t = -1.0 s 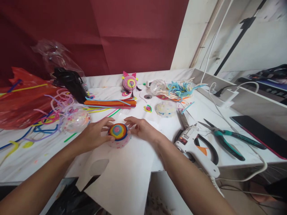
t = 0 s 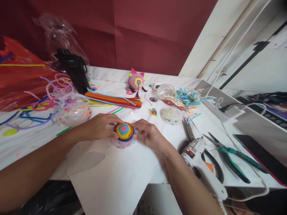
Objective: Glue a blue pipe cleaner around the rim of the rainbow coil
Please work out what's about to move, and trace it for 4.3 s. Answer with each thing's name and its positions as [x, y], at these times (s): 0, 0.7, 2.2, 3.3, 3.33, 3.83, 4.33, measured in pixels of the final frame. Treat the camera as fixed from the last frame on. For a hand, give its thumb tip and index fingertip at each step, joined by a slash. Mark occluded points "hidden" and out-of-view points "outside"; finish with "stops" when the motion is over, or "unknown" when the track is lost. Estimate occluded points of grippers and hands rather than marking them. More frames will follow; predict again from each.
right hand: [131, 136]/[126, 127] [132, 136]/[125, 126] [132, 138]/[129, 133] stops

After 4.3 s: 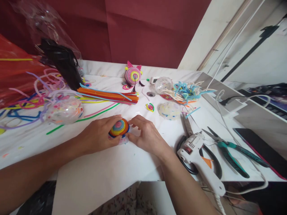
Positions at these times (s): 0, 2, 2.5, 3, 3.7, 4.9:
rainbow coil on clear plastic dome: [119, 130] [120, 127] [120, 126] [122, 125] [120, 124] [122, 125]
white hot glue gun: [196, 155] [196, 155] [196, 155] [196, 155] [197, 153] [222, 184]
left hand: [120, 136]/[124, 121] [118, 129]/[122, 117] [117, 129]/[120, 115] [119, 130]/[123, 115] [120, 127]/[122, 114] [120, 131]/[124, 115]

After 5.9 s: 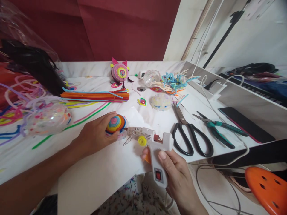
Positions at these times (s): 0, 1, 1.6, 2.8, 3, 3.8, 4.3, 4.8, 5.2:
white hot glue gun: [155, 146] [157, 144] [157, 144] [155, 131] [158, 133] [160, 140] [159, 140] [158, 134] [156, 128]
right hand: [154, 149]/[146, 155] [155, 145]/[150, 156] [158, 145]/[149, 155] [159, 125]/[147, 136] [158, 128]/[148, 140] [159, 137]/[154, 151] [159, 137]/[153, 152] [157, 131]/[151, 143] [156, 123]/[151, 135]

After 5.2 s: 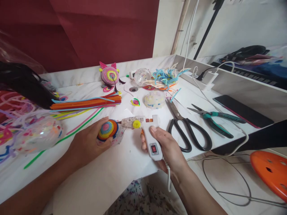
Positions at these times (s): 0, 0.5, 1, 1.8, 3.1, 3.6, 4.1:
white hot glue gun: [148, 130] [148, 128] [146, 125] [152, 134] [197, 145] [182, 127] [179, 125]
right hand: [147, 125]/[145, 138] [148, 123]/[144, 133] [144, 119]/[143, 130] [152, 130]/[148, 141] [192, 165]/[203, 140] [188, 140]/[181, 125] [180, 136]/[175, 126]

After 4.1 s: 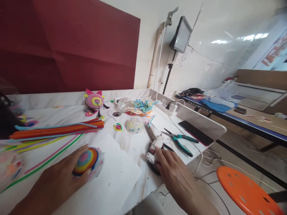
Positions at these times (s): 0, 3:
white hot glue gun: [156, 149] [155, 163]
left hand: [85, 162]/[86, 147] [90, 174]/[93, 149]
right hand: [159, 160]/[153, 150] [114, 139]/[106, 141]

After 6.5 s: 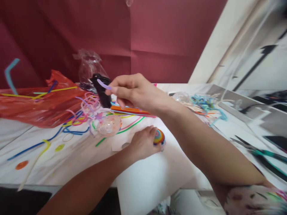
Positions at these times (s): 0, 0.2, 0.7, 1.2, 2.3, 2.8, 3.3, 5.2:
light purple pipe cleaner: [109, 88] [180, 113] [191, 141] [178, 137] [176, 125] hidden hidden [200, 136]
left hand: [162, 145]/[158, 132] [157, 141]/[158, 129] [155, 139]/[154, 126] [154, 140]/[154, 125] [155, 143]/[157, 129] [151, 140]/[156, 127] [154, 143]/[158, 129] [160, 144]/[158, 134]
right hand: [106, 90]/[112, 100] [163, 112]/[169, 117] [183, 143]/[180, 145] [172, 137]/[173, 141] [177, 123]/[174, 128] [186, 120]/[179, 123] unknown

